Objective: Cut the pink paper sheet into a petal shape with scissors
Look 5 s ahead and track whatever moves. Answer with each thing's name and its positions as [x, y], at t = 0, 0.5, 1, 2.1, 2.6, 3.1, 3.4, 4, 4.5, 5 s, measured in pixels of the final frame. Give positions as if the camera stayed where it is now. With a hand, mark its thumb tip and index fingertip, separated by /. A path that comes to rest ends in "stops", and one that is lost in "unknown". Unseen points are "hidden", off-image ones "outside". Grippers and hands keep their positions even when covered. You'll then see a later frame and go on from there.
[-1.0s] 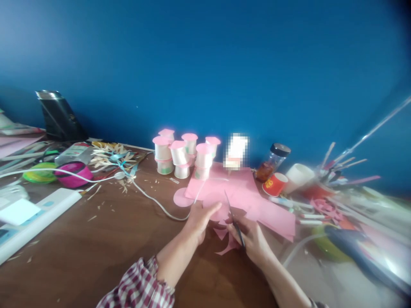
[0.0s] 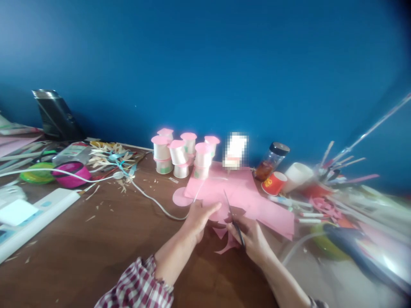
right hand: [227, 226]/[227, 224] [227, 226]/[227, 224] [227, 226]/[228, 226] [229, 227]/[228, 224] [229, 227]/[227, 224] [230, 227]/[228, 225] [229, 228]/[228, 225] [230, 229]/[228, 227] [229, 229]/[229, 232] [229, 229]/[231, 234]

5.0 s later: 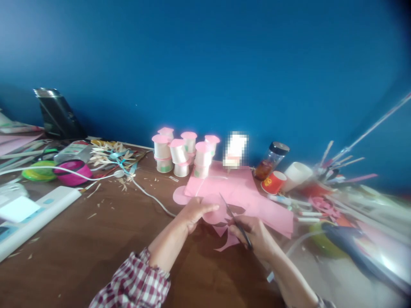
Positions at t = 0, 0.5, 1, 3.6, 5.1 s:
black-handled scissors: [236, 222] [240, 218] [239, 218] [310, 214] [295, 209]
round pink paper petal: [214, 210] [212, 206] [176, 188] [185, 194] [185, 194]
pink paper sheet: [232, 194] [232, 193] [232, 193] [232, 193] [231, 173]
left hand: [219, 206]/[220, 203] [216, 201]/[216, 200] [178, 188]/[175, 181] [254, 241]/[251, 236] [213, 174]/[207, 171]
right hand: [229, 227]/[231, 232] [232, 218]/[228, 215] [231, 222]/[229, 214] [311, 201]/[305, 203] [295, 200]/[287, 197]

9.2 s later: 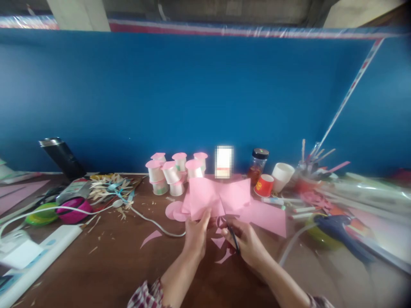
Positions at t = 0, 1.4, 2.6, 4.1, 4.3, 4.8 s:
black-handled scissors: [231, 231] [237, 222] [234, 223] [243, 217] [246, 214] [246, 214]
pink paper sheet: [217, 197] [221, 205] [213, 205] [216, 207] [218, 208] [221, 210]
left hand: [212, 208]/[211, 210] [222, 217]/[223, 221] [216, 213]/[214, 216] [218, 215]/[217, 222] [220, 218]/[219, 226] [216, 212]/[218, 213]
right hand: [222, 232]/[220, 228] [228, 223]/[230, 227] [227, 224]/[232, 223] [231, 219]/[236, 211] stops

